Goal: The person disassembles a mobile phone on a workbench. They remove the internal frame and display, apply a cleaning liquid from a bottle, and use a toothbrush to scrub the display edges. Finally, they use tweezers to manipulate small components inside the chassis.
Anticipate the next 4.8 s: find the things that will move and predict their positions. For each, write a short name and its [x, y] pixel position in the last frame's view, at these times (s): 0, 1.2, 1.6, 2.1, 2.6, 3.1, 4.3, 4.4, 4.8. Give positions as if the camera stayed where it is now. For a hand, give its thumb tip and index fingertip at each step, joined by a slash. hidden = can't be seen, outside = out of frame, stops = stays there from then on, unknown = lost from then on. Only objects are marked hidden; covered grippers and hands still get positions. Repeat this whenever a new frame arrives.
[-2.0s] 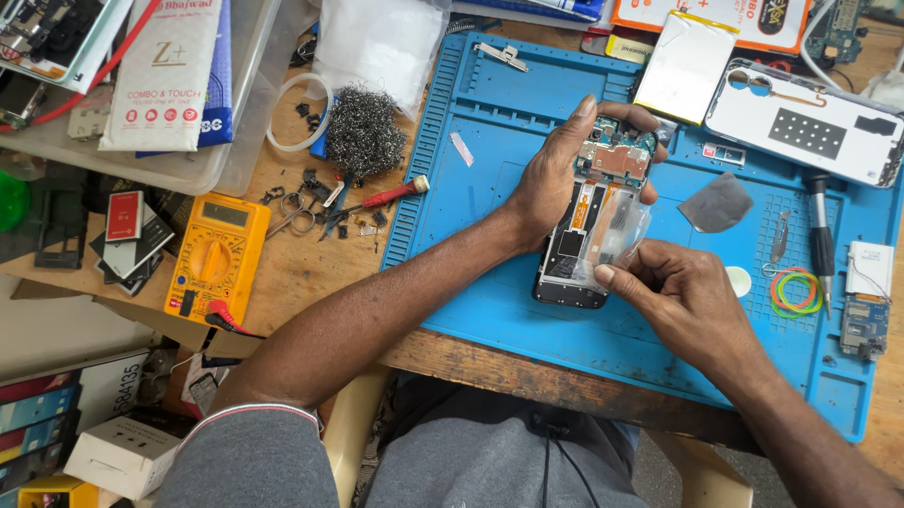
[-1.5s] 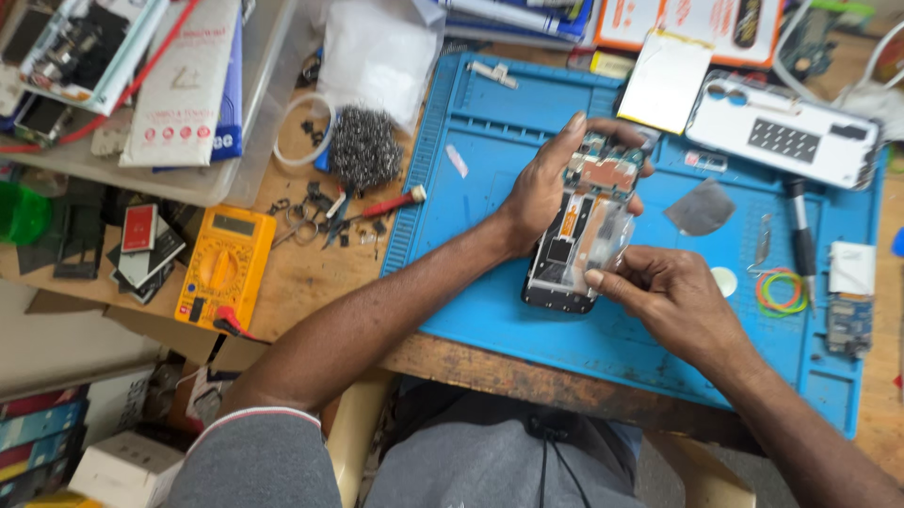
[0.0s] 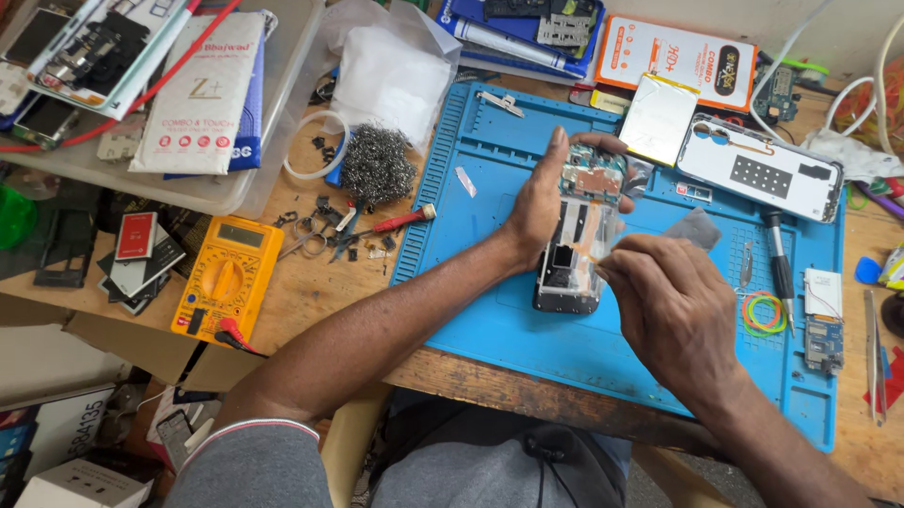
phone chassis with circuit board: [581, 229] [598, 216] [631, 235] [603, 260] [599, 256] [560, 183] [578, 250] stops
phone display panel: hidden hidden [628, 235] [603, 260] [599, 256] [560, 183] [578, 250] stops
thin dark plastic pry sheet: [695, 230] [695, 230] [695, 230] [695, 230] [695, 230] [695, 230] [642, 156] [641, 153] [636, 151]
left hand: [555, 129]/[617, 151] [555, 123]/[606, 126] [600, 144]/[628, 151] [563, 156]/[652, 174] [567, 154]/[652, 180] [500, 85]/[600, 83] [561, 143]/[634, 180] [559, 139]/[637, 178] [560, 143]/[633, 185]
right hand: [600, 271]/[614, 258] [596, 312]/[683, 233] [692, 250]/[658, 228] [638, 284]/[611, 265] outside [902, 362]/outside [660, 169]/[666, 144] [658, 163]/[664, 141] [650, 173]/[657, 147]

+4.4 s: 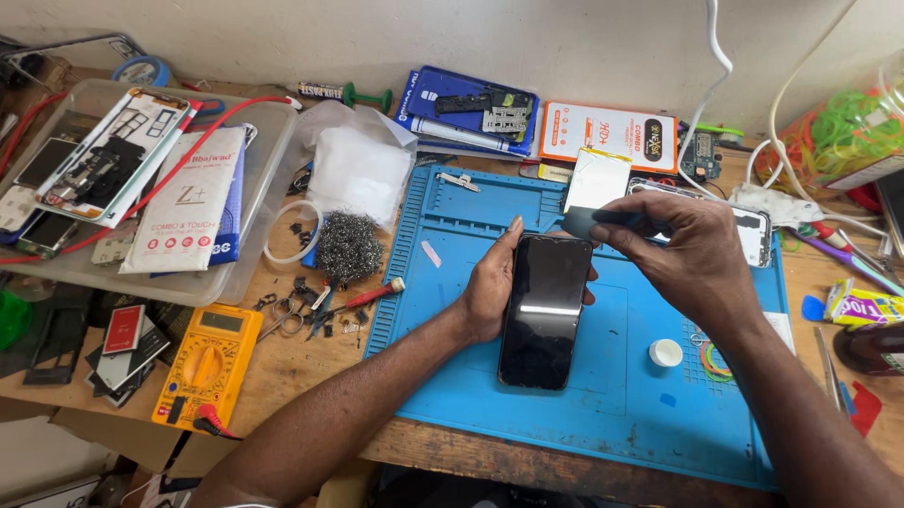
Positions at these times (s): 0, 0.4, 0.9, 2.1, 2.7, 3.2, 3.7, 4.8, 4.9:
thin dark plastic pry sheet: [588, 223] [584, 220] [582, 220] [619, 289] [608, 290] [594, 288] [607, 291] [615, 275] [616, 272]
left hand: [515, 215]/[589, 244] [517, 218]/[587, 250] [517, 217]/[586, 250] [499, 221]/[562, 229] [498, 221]/[559, 228] [493, 225]/[556, 231] [493, 223]/[553, 230] [511, 225]/[578, 238] [508, 221]/[582, 237]
right hand: [602, 232]/[605, 212] [597, 240]/[600, 217] [598, 239]/[597, 219] [598, 306]/[599, 304] [589, 305]/[594, 310] [579, 298]/[600, 321] [589, 305]/[591, 307] [597, 293]/[601, 290] [609, 287]/[609, 294]

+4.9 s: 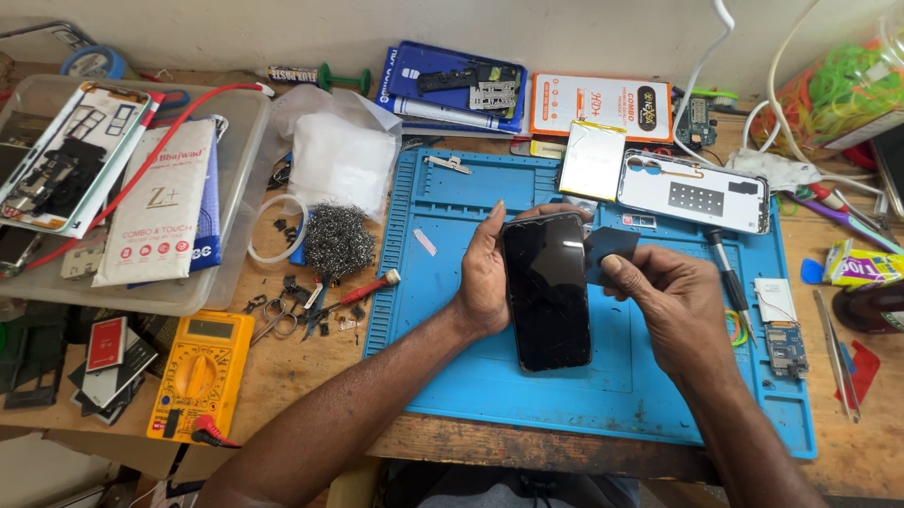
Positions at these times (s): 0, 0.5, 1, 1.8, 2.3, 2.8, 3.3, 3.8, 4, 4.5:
phone chassis with circuit board: [547, 292] [551, 299] [559, 285] [562, 301] [562, 304] [558, 301] [554, 303] [550, 302] [549, 301] [542, 298]
phone display panel: [547, 292] [551, 299] [553, 296] [551, 312] [551, 316] [549, 313] [545, 315] [543, 313] [542, 313] [533, 311]
thin dark plastic pry sheet: [612, 248] [611, 228] [629, 256] [631, 281] [632, 280] [628, 279] [624, 286] [624, 283] [621, 291] [606, 299]
left hand: [497, 201]/[575, 214] [510, 207]/[583, 231] [522, 231]/[606, 249] [535, 282]/[604, 278] [529, 277]/[607, 278] [530, 276]/[605, 277] [530, 275]/[604, 279] [528, 270]/[605, 273] [528, 273]/[602, 275] [518, 265]/[595, 266]
right hand: [605, 264]/[605, 271] [606, 246]/[608, 236] [627, 252]/[633, 244] [648, 288]/[632, 269] [634, 281]/[629, 269] [641, 287]/[624, 269] [640, 300]/[621, 277] [630, 300]/[615, 271] [605, 315]/[608, 280] [593, 314]/[600, 290]

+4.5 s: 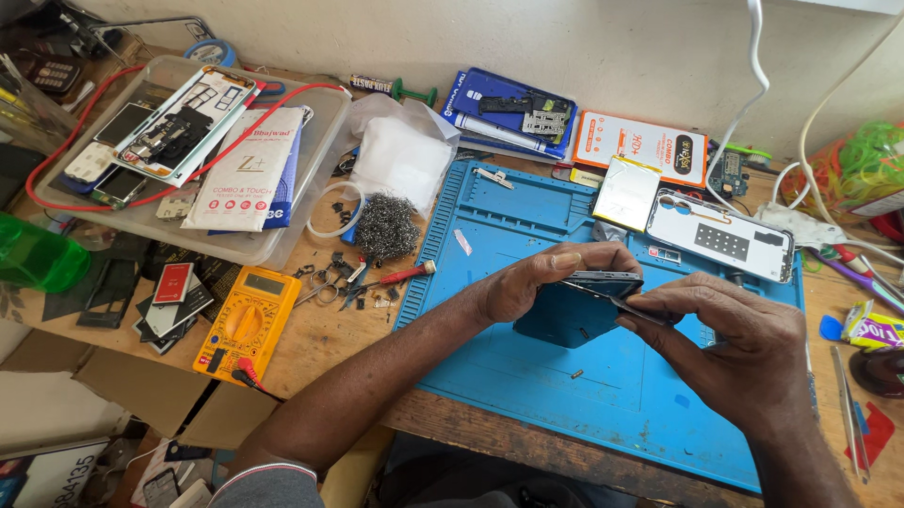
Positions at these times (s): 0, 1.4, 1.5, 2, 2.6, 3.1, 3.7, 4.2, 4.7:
phone chassis with circuit board: [582, 302] [574, 310] [578, 312] [600, 267] [599, 284] [602, 291] [593, 320] [615, 286] [580, 312]
phone display panel: [572, 312] [574, 312] [578, 313] [600, 267] [599, 284] [602, 291] [600, 320] [615, 284] [580, 311]
thin dark plastic pry sheet: [641, 310] [590, 281] [592, 280] [618, 179] [607, 198] [604, 211] [606, 242] [655, 244] [645, 294]
left hand: [568, 264]/[632, 284] [562, 251]/[627, 244] [571, 241]/[631, 255] [601, 174]/[665, 234] [608, 209]/[642, 204] [604, 207]/[646, 251] [607, 203]/[653, 237] [591, 359]/[588, 239] [529, 333]/[548, 257]
right hand: [627, 323]/[637, 300] [616, 294]/[587, 264] [620, 291]/[591, 262] [633, 189]/[629, 176] [624, 205]/[614, 195] [618, 212]/[607, 203] [614, 239]/[602, 234] [668, 248]/[662, 248] [647, 304]/[645, 301]

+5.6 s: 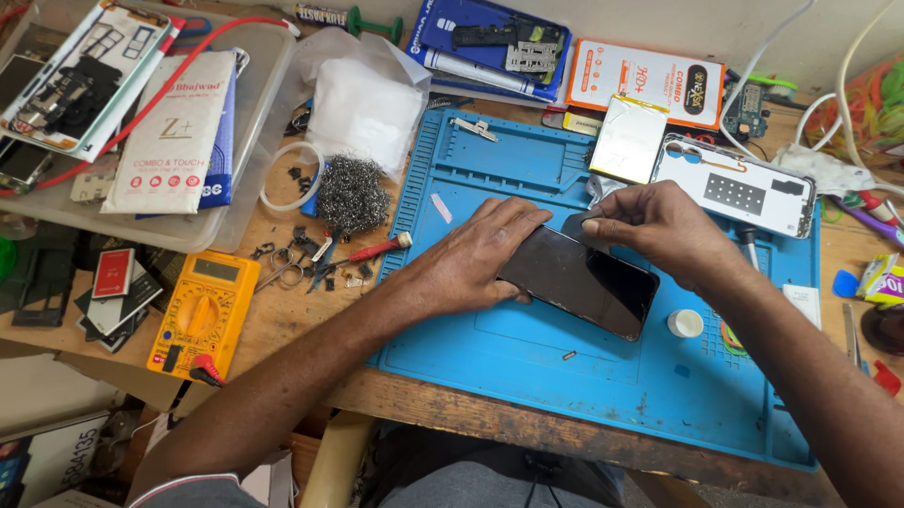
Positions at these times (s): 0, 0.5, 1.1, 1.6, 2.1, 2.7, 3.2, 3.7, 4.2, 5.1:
phone chassis with circuit board: [579, 282] [579, 296] [602, 285] [601, 225] [590, 205] [584, 218] [587, 225] [584, 227] [579, 207] [587, 205]
phone display panel: [579, 281] [580, 291] [603, 269] [599, 219] [568, 180] [564, 196] [568, 201] [563, 205] [553, 190] [549, 187]
thin dark plastic pry sheet: [583, 227] [721, 260] [711, 287] [714, 288] stops
left hand: [521, 302]/[551, 211] [529, 311]/[557, 231] [546, 280]/[561, 237] [544, 243]/[568, 220] [521, 213]/[573, 216] [523, 216]/[575, 235] [527, 220]/[582, 239] [529, 223]/[576, 229] [540, 239]/[556, 191] [546, 252]/[554, 206]
right hand: [584, 235]/[584, 236] [729, 253]/[726, 233] [702, 303]/[712, 246] [663, 228]/[692, 178] [571, 249]/[586, 218] [580, 255]/[581, 236] [581, 228]/[591, 210] [574, 241]/[599, 189] [591, 262]/[641, 179] [529, 303]/[629, 194]

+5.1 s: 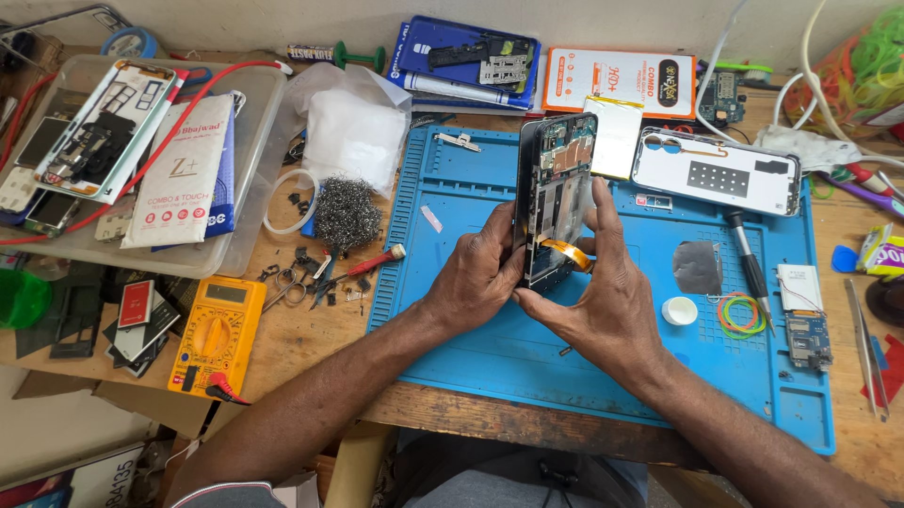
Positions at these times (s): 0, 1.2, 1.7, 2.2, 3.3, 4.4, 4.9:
phone chassis with circuit board: [562, 200] [559, 201] [564, 202] [592, 201] [675, 139] [551, 216] [554, 217]
phone display panel: [527, 186] [526, 191] [528, 192] [530, 194] [488, 196] [435, 198] [435, 198]
left hand: [531, 249]/[534, 204] [525, 252]/[529, 217] [525, 245]/[525, 232] [515, 229]/[506, 219] [470, 191]/[476, 194] [524, 188]/[519, 166] [527, 193]/[522, 169]
right hand: [518, 299]/[599, 185] [517, 299]/[594, 189] [517, 298]/[594, 188] [529, 289]/[624, 178] [614, 241]/[731, 114] [595, 244]/[585, 207] [582, 237]/[584, 219]

